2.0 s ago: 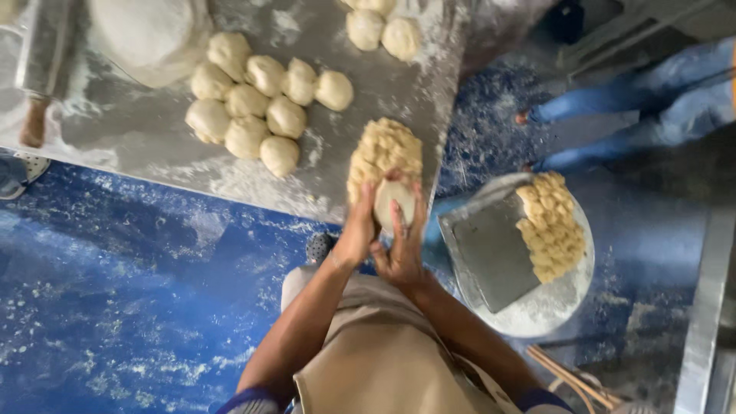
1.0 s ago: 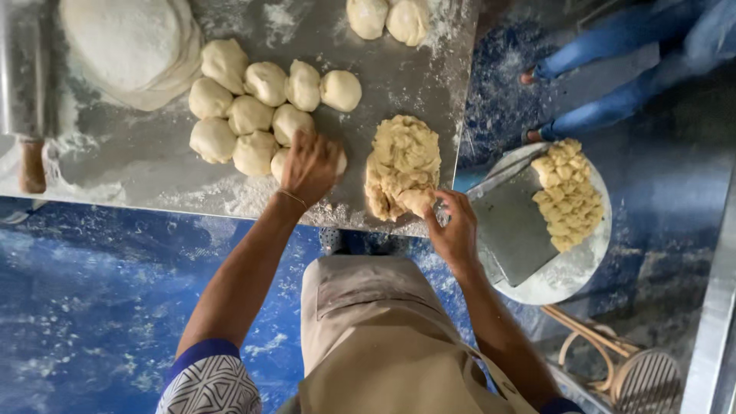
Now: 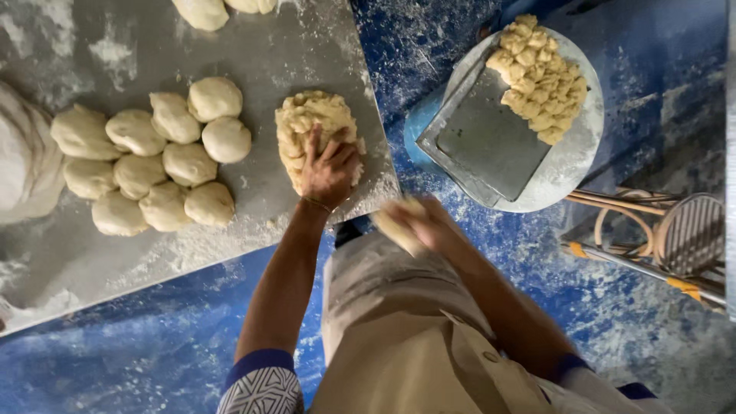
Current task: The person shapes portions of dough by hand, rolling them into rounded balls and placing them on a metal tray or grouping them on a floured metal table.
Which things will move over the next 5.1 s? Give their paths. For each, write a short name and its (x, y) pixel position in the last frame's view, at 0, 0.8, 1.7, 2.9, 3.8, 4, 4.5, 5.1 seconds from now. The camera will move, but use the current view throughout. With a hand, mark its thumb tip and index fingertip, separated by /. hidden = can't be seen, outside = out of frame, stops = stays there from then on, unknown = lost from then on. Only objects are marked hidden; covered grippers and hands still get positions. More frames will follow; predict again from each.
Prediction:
pale dough portion: (399, 227) (587, 211) (574, 199) (439, 232) (447, 248) (468, 244) (499, 238) (481, 215)
small yellow dough lump: hidden hidden (475, 137) hidden hidden hidden hidden (448, 207)
left hand: (356, 159)/(356, 154) (499, 137)/(493, 131) (479, 138)/(472, 128) (433, 250)/(432, 232) (386, 194)/(385, 204) (350, 167)/(336, 160) (403, 182)/(391, 164) (457, 217)/(436, 188)
right hand: (397, 215)/(393, 210) (590, 205)/(585, 193) (574, 193)/(569, 185) (420, 232)/(421, 228) (439, 268)/(436, 264) (485, 222)/(454, 225) (510, 220)/(490, 221) (468, 214)/(465, 214)

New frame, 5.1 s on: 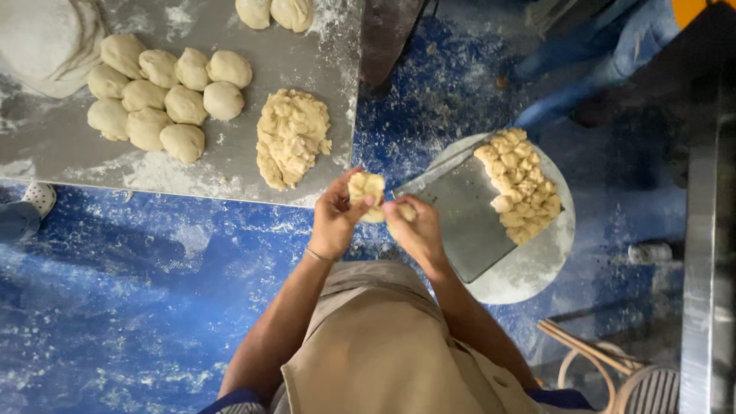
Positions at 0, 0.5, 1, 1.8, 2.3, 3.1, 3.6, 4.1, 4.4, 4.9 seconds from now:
pale dough portion: (401, 214) (417, 225) (383, 180) (351, 220) (314, 237) (273, 231) (291, 211) (333, 223) (353, 246) (376, 248)
small yellow dough lump: (366, 190) (350, 194) hidden hidden hidden hidden hidden hidden hidden hidden
left hand: (370, 199)/(361, 171) (354, 207)/(352, 185) (377, 197)/(364, 170) (347, 237)/(341, 191) (317, 234)/(321, 198) (294, 247)/(252, 209) (297, 206)/(284, 185) (340, 228)/(325, 200) (314, 207)/(315, 205) (406, 239)/(398, 216)
right hand: (387, 207)/(387, 211) (412, 194)/(406, 205) (389, 194)/(405, 162) (366, 212)/(362, 184) (318, 277)/(299, 215) (289, 175)/(286, 159) (303, 239)/(296, 217) (350, 246)/(353, 187) (376, 239)/(374, 211) (403, 233)/(401, 187)

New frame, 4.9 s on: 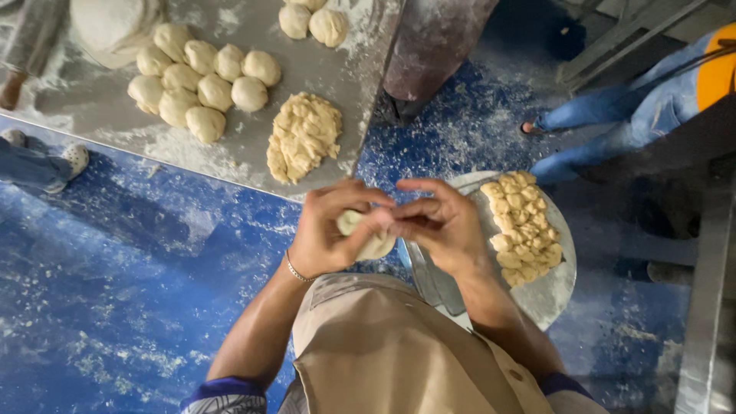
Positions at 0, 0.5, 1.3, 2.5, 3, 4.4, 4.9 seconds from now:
pale dough portion: (366, 233) (380, 210) (384, 206) (327, 209) (343, 107) (269, 152) (269, 152)
left hand: (394, 225)/(390, 203) (381, 178)/(383, 165) (376, 159)/(381, 132) (314, 184)/(347, 176) (199, 158)/(234, 147) (370, 215)/(371, 164) (366, 192)/(370, 182)
right hand: (395, 227)/(400, 184) (407, 219)/(400, 184) (403, 230)/(416, 185) (309, 242)/(308, 196) (301, 134)/(350, 102) (371, 183)/(379, 169) (384, 209)/(384, 205)

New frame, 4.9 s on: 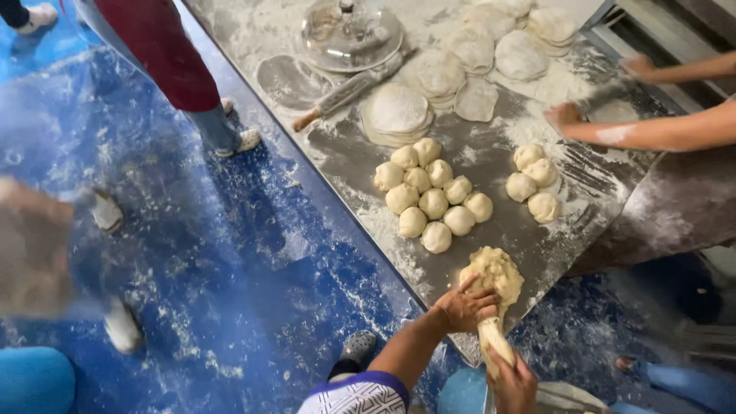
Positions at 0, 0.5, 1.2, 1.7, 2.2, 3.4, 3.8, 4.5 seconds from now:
pale dough portion: (496, 343) outside outside outside outside outside outside outside
small yellow dough lump: hidden hidden hidden hidden (494, 399) outside outside hidden
left hand: (485, 319)/(494, 314) (470, 379)/(506, 348) (466, 261)/(467, 253) (432, 296)/(442, 288) (491, 413)/(498, 389) outside outside outside
right hand: (490, 345)/(489, 340) outside outside outside outside outside outside outside

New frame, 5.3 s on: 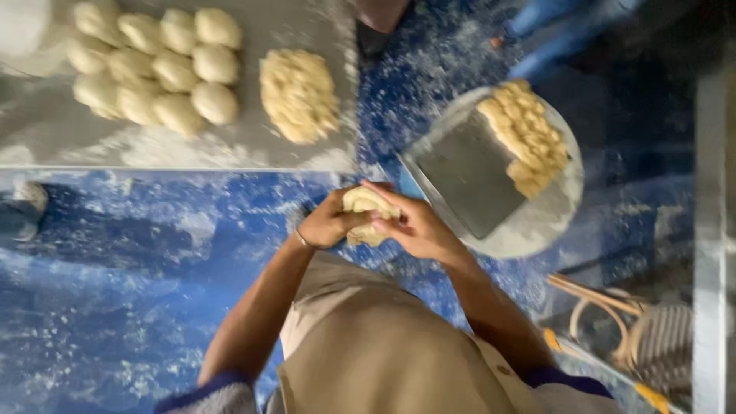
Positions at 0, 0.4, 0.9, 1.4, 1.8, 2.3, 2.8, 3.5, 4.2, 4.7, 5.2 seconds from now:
pale dough portion: (368, 214) (304, 87) (335, 107) (300, 77) (325, 112) (432, 160) (493, 169) (453, 161) (435, 148) (433, 152) (324, 159)
small dough scrap: hidden hidden (372, 178) (389, 165) (408, 152) hidden hidden hidden hidden hidden hidden
left hand: (371, 225)/(383, 204) (310, 96)/(309, 80) (342, 116)/(343, 105) (300, 89)/(303, 71) (328, 112)/(333, 101) (425, 162)/(433, 126) (502, 173)/(520, 123) (474, 164)/(475, 130) (450, 134)/(472, 93) (456, 145)/(460, 98) (317, 169)/(329, 114)
right hand: (373, 224)/(363, 185) (339, 127)/(349, 119) (384, 178)/(378, 177) (327, 136)/(323, 142) (408, 154)/(408, 140) (441, 196)/(450, 120) (491, 176)/(488, 154) (471, 195)/(515, 133) (440, 189)/(451, 159) (420, 187)/(454, 152) (370, 181)/(386, 156)

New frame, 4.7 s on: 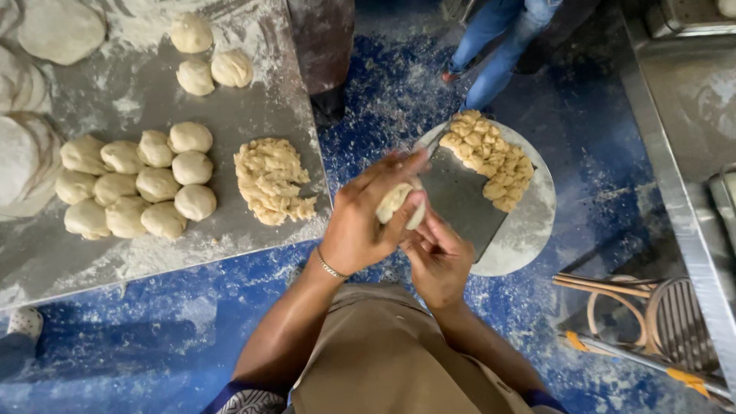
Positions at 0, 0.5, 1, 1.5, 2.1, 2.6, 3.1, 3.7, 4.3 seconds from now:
pale dough portion: (400, 206) (306, 229) (41, 276) (89, 249) (125, 247) (125, 247) hidden hidden hidden
pale dough portion: hidden hidden hidden hidden (331, 211) (321, 228) (464, 299) hidden hidden
left hand: (418, 196)/(411, 161) (303, 241)/(302, 190) (82, 311)/(94, 264) (132, 251)/(66, 231) (228, 257)/(159, 224) (307, 226)/(314, 217) (410, 224)/(409, 214) (470, 210)/(453, 195) (468, 211)/(452, 203)
right hand: (397, 232)/(418, 193) (350, 234)/(359, 207) (111, 289)/(91, 239) (281, 250)/(283, 242) (307, 217)/(334, 190) (314, 233)/(317, 235) (481, 290)/(463, 283) (542, 305)/(531, 305) (536, 301)/(527, 303)

